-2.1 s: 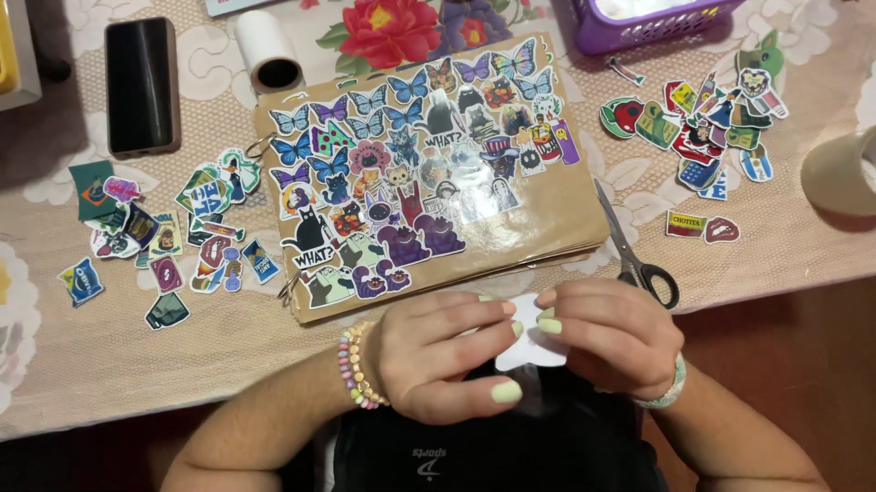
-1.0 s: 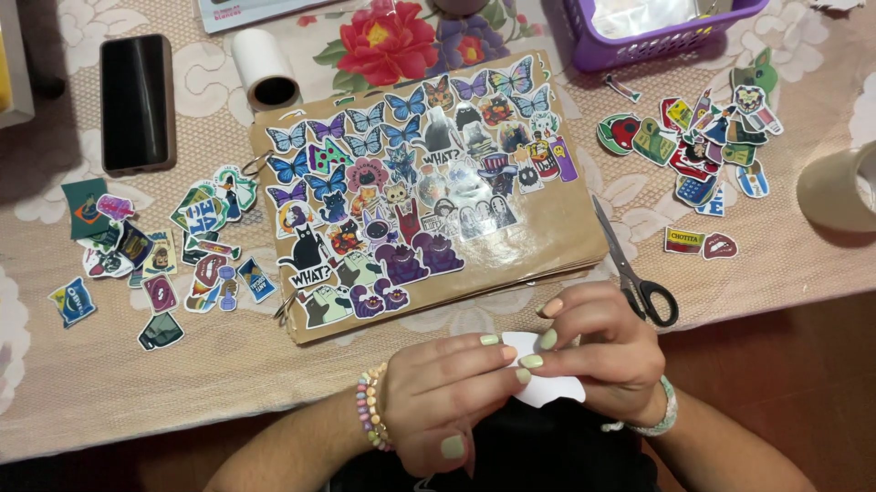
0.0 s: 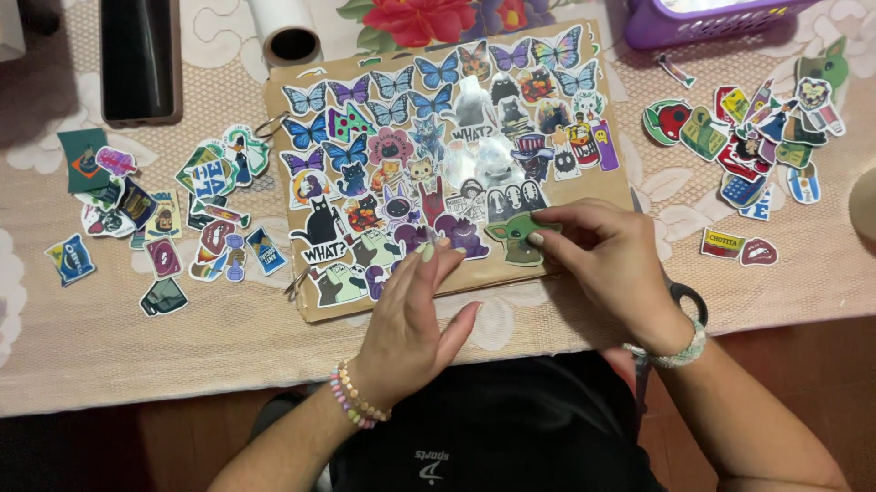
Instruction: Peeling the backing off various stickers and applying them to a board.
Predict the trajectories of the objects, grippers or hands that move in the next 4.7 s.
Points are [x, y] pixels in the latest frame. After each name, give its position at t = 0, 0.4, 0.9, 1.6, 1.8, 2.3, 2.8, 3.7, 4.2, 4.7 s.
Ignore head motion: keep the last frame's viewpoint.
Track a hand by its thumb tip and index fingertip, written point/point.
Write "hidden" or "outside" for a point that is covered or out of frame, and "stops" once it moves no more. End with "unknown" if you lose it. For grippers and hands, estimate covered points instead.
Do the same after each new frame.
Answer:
left hand: [476, 305]/[433, 256] [481, 310]/[453, 249] [490, 322]/[475, 260] [491, 325]/[476, 259] [482, 345]/[467, 249] [415, 360]/[494, 267] [478, 400]/[512, 277] [527, 376]/[535, 381] [529, 336]/[523, 322] [528, 328]/[509, 239]
right hand: [536, 237]/[536, 217] [520, 233]/[517, 214] [518, 234]/[514, 212] [520, 269]/[508, 259] [516, 267]/[509, 262] [548, 278]/[553, 250] [538, 278]/[536, 273] [552, 328]/[548, 336] [563, 341]/[565, 336] [593, 361]/[567, 337]

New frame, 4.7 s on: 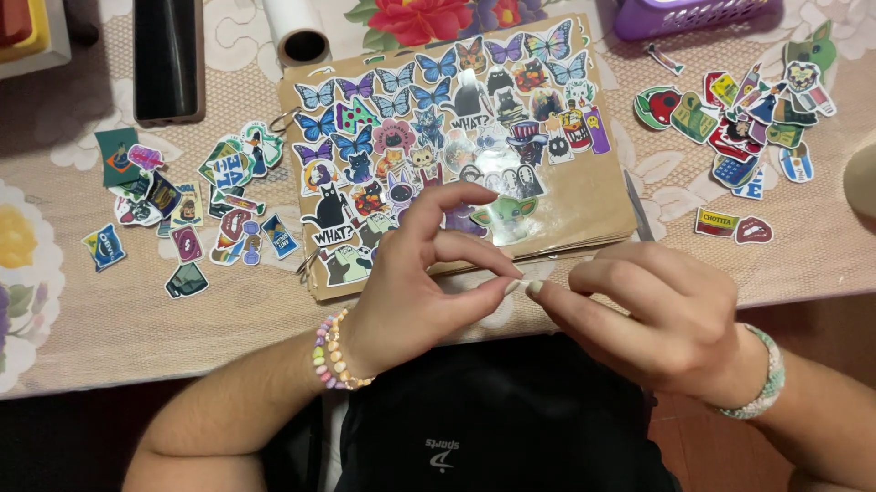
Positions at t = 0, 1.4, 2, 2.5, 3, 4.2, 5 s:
black-handled scissors: [641, 219] [641, 219] [641, 219] [651, 248] [684, 252] [618, 304] [616, 314]
left hand: [512, 284]/[492, 201] [535, 304]/[544, 236] [529, 276]/[537, 262] [529, 253]/[544, 237] [576, 278]/[578, 268] [595, 272]/[599, 255] [564, 261]/[579, 192]
right hand: [569, 306]/[546, 287] [559, 288]/[558, 280] [570, 277]/[557, 268] [644, 299]/[651, 250] [671, 300]/[688, 258] [567, 351]/[592, 302] [587, 384]/[596, 353]

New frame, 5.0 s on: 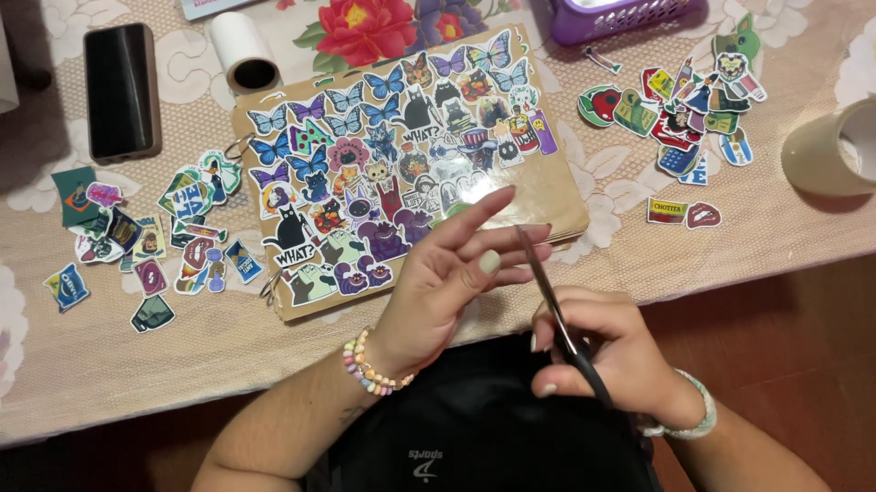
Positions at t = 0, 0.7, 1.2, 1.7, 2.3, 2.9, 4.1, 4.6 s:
green Baby Yoda sticker: [738, 44] [738, 44] [738, 44] [712, 58] [510, 301] [476, 318] [524, 185] [507, 184]
black-handled scissors: [556, 312] [610, 239] [611, 227] stops
left hand: [495, 265]/[512, 197] [469, 257]/[463, 207] [401, 265]/[391, 216] [359, 258]/[344, 216] [449, 322]/[442, 302] [449, 353]/[447, 346] [447, 287]/[363, 234] [441, 283]/[366, 234]
right hand: [534, 383]/[546, 352] [620, 284]/[621, 222] [757, 68]/[764, 70] [718, 63]/[735, 62] [557, 352]/[537, 321] [520, 376]/[490, 348] [525, 174]/[515, 152] [501, 174]/[494, 141]

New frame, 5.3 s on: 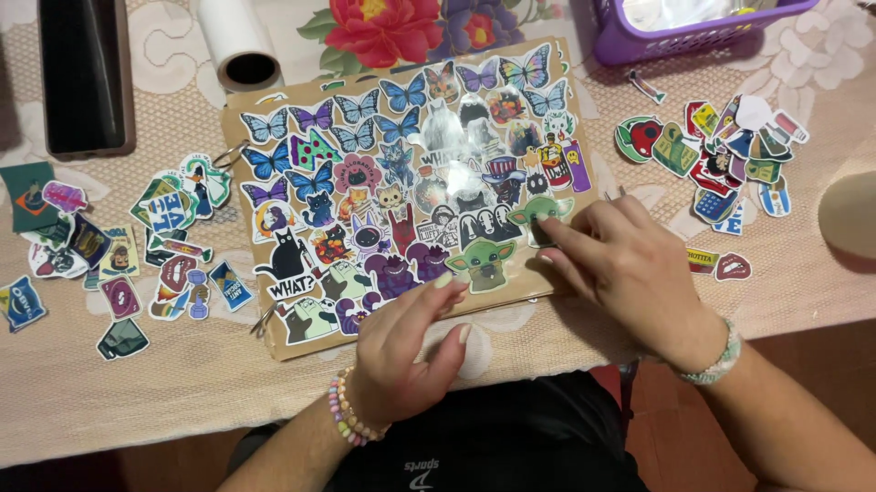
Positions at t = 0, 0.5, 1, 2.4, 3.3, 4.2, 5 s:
small round patterned sticker: [751, 112] [751, 112] [751, 112] [751, 112] [751, 112] [751, 137] [564, 302]
left hand: [462, 325]/[456, 290] [451, 382]/[488, 300] [511, 410]/[543, 349] [374, 271]/[364, 246] [412, 289]/[405, 271] [424, 294]/[420, 279] [556, 311]/[561, 304]
right hand: [541, 254]/[544, 224] [540, 307]/[539, 292] [582, 376]/[570, 369] [746, 251]/[814, 191] [755, 137]/[872, 68] [769, 147]/[831, 104] [679, 247]/[749, 247]

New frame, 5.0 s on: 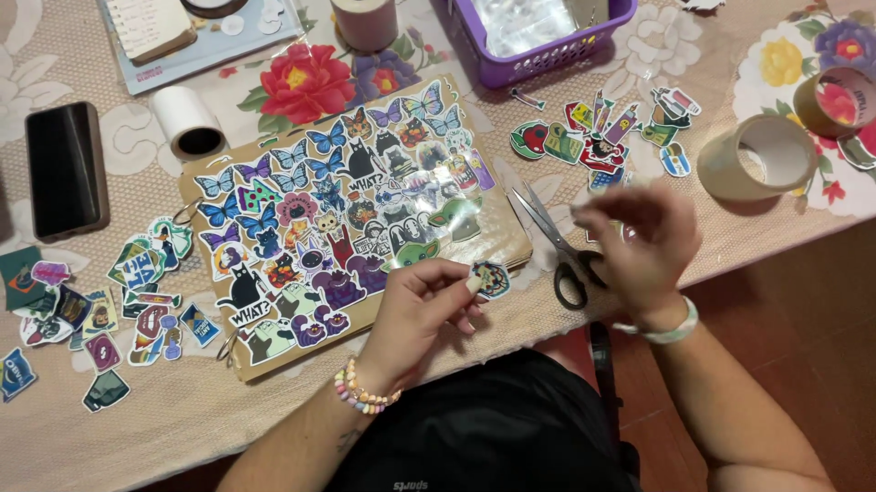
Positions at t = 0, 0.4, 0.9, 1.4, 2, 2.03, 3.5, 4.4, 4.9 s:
small round patterned sticker: [489, 280] [456, 297] [401, 266] [450, 310] [450, 332] [450, 332] [424, 344] [453, 255] [455, 260]
blue-dress princess sticker: hidden [594, 182] [519, 241] hidden hidden hidden [579, 191] stops
left hand: [476, 285]/[483, 281] [441, 305]/[440, 294] [389, 278]/[388, 257] [420, 332]/[430, 324] [439, 366]/[451, 352] [439, 366]/[450, 351] [429, 342]/[432, 343] [433, 359]/[418, 327] [473, 356]/[442, 279]
right hand: [571, 214]/[624, 202] [584, 169]/[620, 120] [519, 222]/[539, 167] [475, 335]/[474, 313] [477, 363]/[462, 335] [474, 367]/[460, 337] [479, 319]/[481, 306] [464, 253]/[468, 243] [464, 259]/[471, 252]

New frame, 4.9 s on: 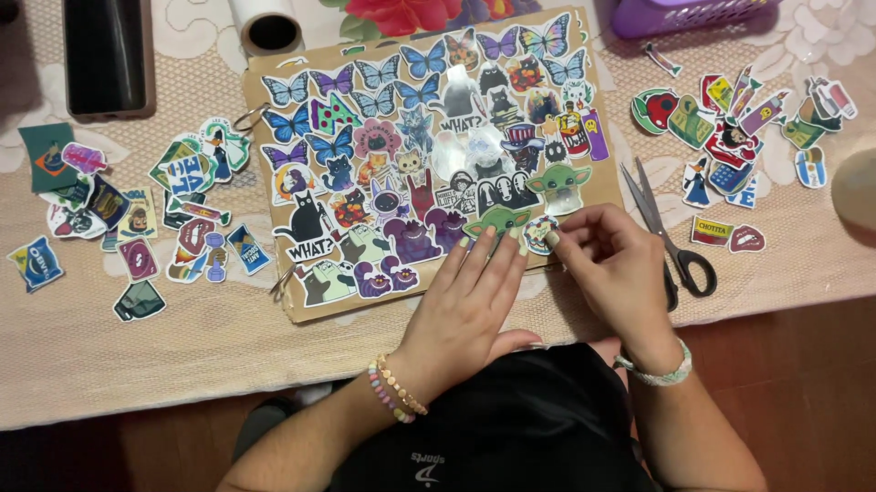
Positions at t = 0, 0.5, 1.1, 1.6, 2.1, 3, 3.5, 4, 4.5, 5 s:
black-handled scissors: [662, 239] [662, 239] [662, 239] [662, 239] [662, 239] [662, 239] [662, 239] [671, 244] [694, 251] [737, 338]
left hand: [541, 342]/[523, 253] [543, 336]/[524, 249] [540, 336]/[523, 249] [505, 317]/[500, 248] [542, 4]/[542, 14] outside outside [660, 122]/[653, 126] [703, 197]/[687, 188] [701, 286]/[695, 290]
right hand: [552, 236]/[562, 230] [554, 235]/[563, 229] [543, 247]/[547, 234] [541, 256]/[567, 257] [623, 188]/[615, 169] [641, 72]/[668, 6] [649, 72]/[671, 11] [672, 280]/[681, 239] [690, 299]/[692, 252] [681, 409]/[689, 342]

